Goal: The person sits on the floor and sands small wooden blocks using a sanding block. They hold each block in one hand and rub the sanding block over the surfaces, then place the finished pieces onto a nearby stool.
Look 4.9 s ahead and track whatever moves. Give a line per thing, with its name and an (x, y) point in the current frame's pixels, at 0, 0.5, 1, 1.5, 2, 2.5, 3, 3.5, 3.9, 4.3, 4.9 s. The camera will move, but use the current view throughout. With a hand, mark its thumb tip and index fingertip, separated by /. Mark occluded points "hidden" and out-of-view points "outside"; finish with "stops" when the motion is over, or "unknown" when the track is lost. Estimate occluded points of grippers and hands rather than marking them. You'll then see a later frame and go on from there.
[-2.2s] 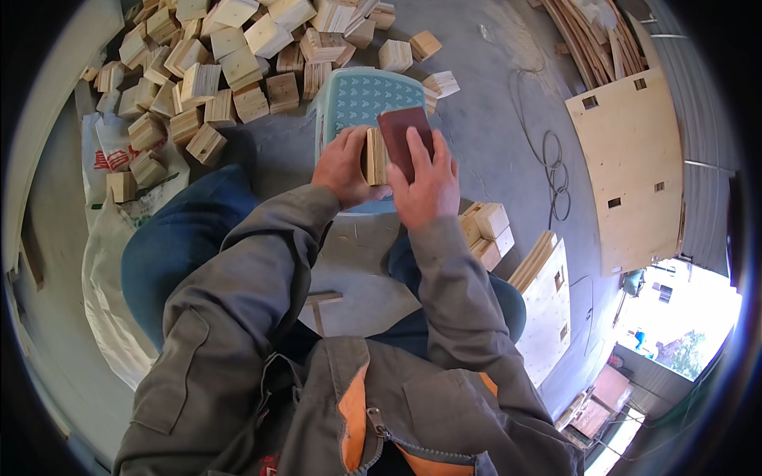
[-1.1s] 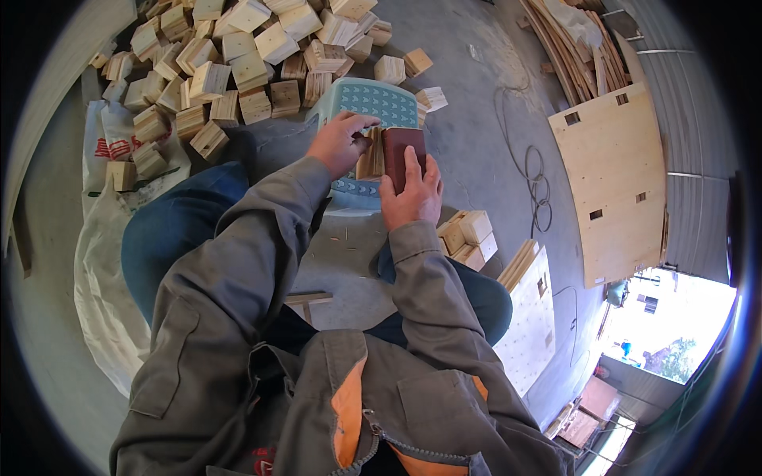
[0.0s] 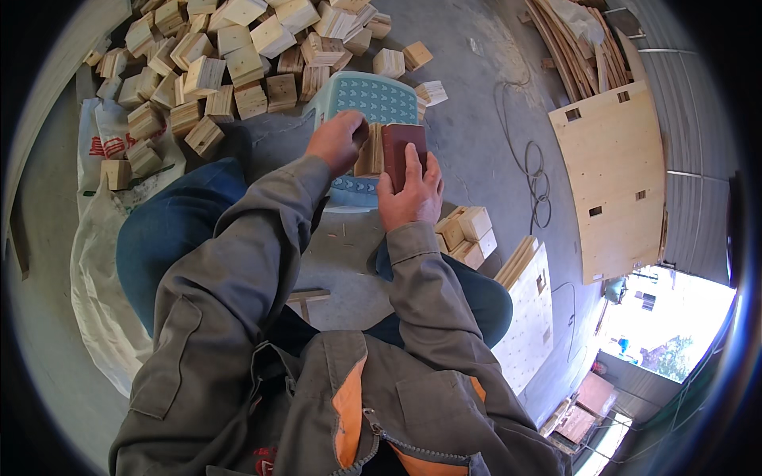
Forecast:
reddish-brown sanding block: (405, 155) (403, 154) (405, 155) (405, 155) (402, 154) (394, 148) (388, 189) (404, 103) (405, 180) (413, 130) (410, 192)
left hand: (364, 132)/(361, 128) (347, 125)/(348, 111) (369, 132)/(364, 125) (328, 122)/(322, 114) (373, 180)/(365, 117) (377, 173)/(372, 124) stops
right hand: (384, 179)/(411, 145) (384, 178)/(409, 143) (385, 178)/(412, 145) (384, 178)/(411, 145) (381, 179)/(408, 145) (377, 175)/(398, 138) (370, 218)/(389, 181) (388, 123)/(408, 93) (383, 206)/(409, 172) (394, 151)/(415, 121) (388, 214)/(412, 184)

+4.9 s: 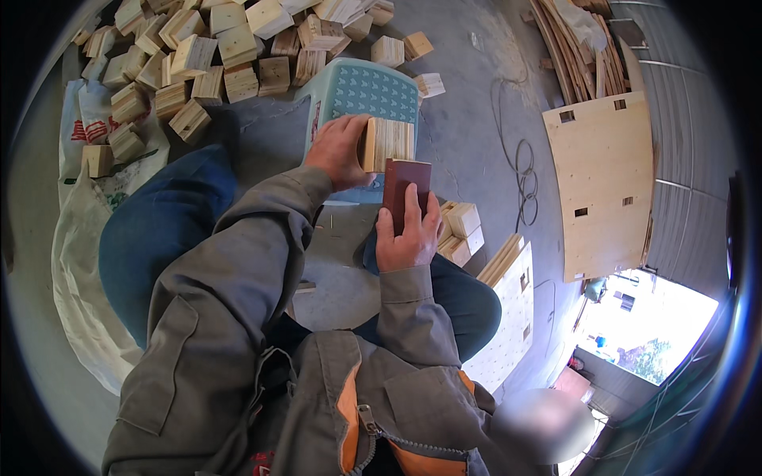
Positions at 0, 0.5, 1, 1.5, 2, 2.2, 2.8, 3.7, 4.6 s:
reddish-brown sanding block: (407, 193) (419, 103) (412, 186) (424, 123) (424, 182) (423, 138) (408, 180) (426, 176) (429, 170)
right hand: (383, 213)/(411, 184) (401, 121)/(421, 96) (389, 209)/(411, 177) (405, 145)/(424, 115) (403, 203)/(427, 175) (406, 157)/(426, 129) (387, 204)/(408, 172) (406, 197)/(426, 168) (407, 191)/(427, 162)

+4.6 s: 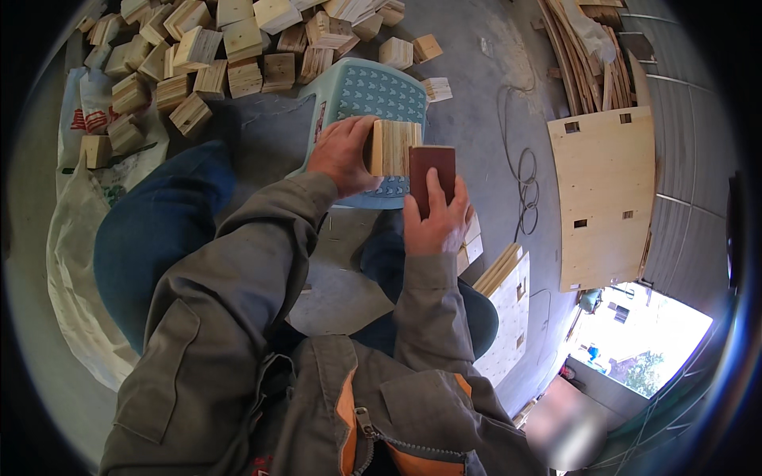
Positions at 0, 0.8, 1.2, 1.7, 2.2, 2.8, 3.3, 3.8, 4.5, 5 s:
layered plywood block: (395, 148) (393, 149) (396, 143) (393, 148) (406, 138) (362, 152) (362, 153) (368, 150) stops
reddish-brown sanding block: (432, 180) (423, 110) (395, 193) (412, 91) (446, 211) (389, 201) (398, 117) (392, 200) (401, 158) (403, 160)
left hand: (376, 171)/(378, 119) (375, 173)/(377, 122) (381, 168)/(376, 118) (376, 173)/(377, 120) (387, 164)/(399, 106) (349, 181)/(364, 116) (351, 181)/(358, 125) (362, 178)/(364, 123) stops
right hand: (409, 200)/(431, 171) (404, 131)/(426, 102) (376, 221)/(395, 186) (399, 106)/(416, 81) (436, 220)/(456, 202) (374, 218)/(401, 190) (382, 131)/(402, 107) (369, 222)/(392, 192) (378, 179)/(399, 149) (380, 178)/(402, 151)

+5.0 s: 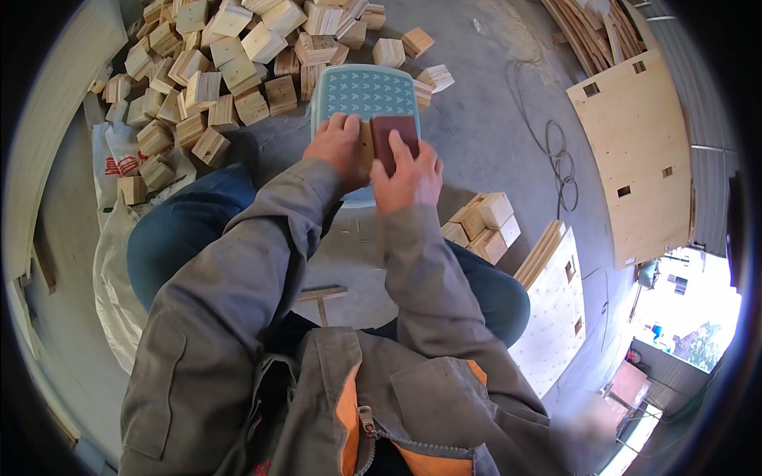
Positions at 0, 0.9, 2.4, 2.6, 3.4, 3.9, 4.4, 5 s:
layered plywood block: (368, 145) (373, 146) (359, 142) (352, 141) (367, 139) (371, 140) (372, 140) (378, 142)
reddish-brown sanding block: (395, 144) (397, 157) (481, 211) (469, 213) (441, 197) (402, 162) (399, 125) (405, 114)
left hand: (364, 167)/(357, 122) (362, 172)/(357, 121) (364, 170)/(330, 100) (367, 171)/(330, 110) (355, 172)/(356, 99) (363, 167)/(364, 114) stops
right hand: (377, 165)/(393, 135) (382, 175)/(401, 145) (492, 220)/(488, 196) (478, 219)/(475, 192) (425, 216)/(453, 186) (381, 182)/(400, 154) (382, 144)/(400, 115) (388, 130)/(406, 102)

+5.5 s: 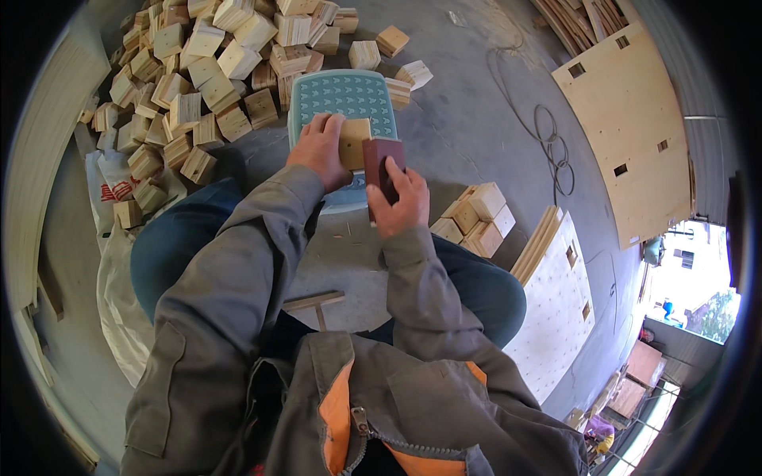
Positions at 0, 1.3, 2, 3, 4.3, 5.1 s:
layered plywood block: (352, 143) (355, 138) (358, 137) (360, 138) (359, 137) (364, 132)
reddish-brown sanding block: (385, 173) (382, 145) (386, 176) (391, 184) (388, 128) (389, 173)
left hand: (344, 171)/(340, 118) (345, 164)/(341, 112) (346, 158)/(345, 112) (348, 158)/(348, 112) (352, 160)/(350, 111) (358, 156)/(351, 111)
right hand: (368, 191)/(388, 160) (379, 145)/(390, 127) (391, 177)/(392, 159) (395, 186)/(396, 168) (374, 148)/(387, 118) (374, 197)/(386, 164)

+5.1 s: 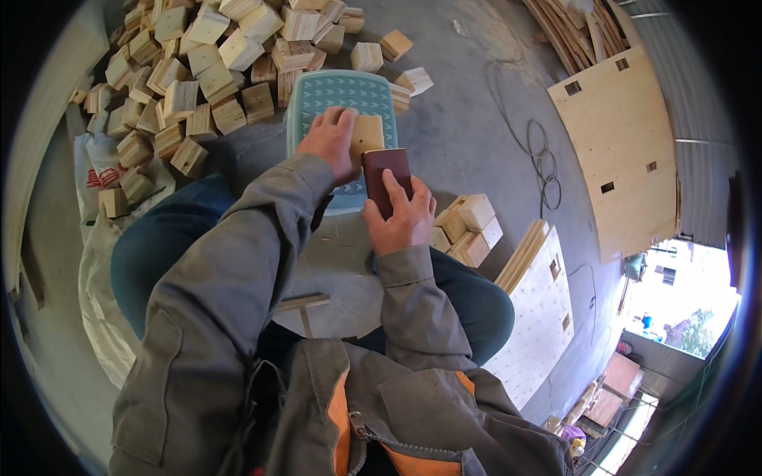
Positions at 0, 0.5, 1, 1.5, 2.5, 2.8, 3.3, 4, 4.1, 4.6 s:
layered plywood block: (366, 137) (366, 140) (366, 136) (367, 140) (368, 141) (364, 139) (350, 158) stops
reddish-brown sanding block: (388, 181) (389, 96) (386, 177) (388, 95) (423, 138) (402, 184) (384, 181) (384, 179) (388, 164) (383, 186)
left hand: (357, 161)/(354, 114) (350, 163)/(354, 116) (358, 159)/(355, 114) (353, 164)/(355, 115) (354, 168)/(354, 115) (355, 166)/(352, 109) (351, 193)/(325, 130) stops
right hand: (371, 204)/(386, 172) (376, 111)/(390, 88) (369, 202)/(384, 171) (378, 110)/(393, 88) (400, 155)/(429, 132) (385, 195)/(414, 173) (361, 198)/(389, 170) (363, 200)/(385, 171) (369, 184)/(389, 155) (363, 206)/(383, 176)

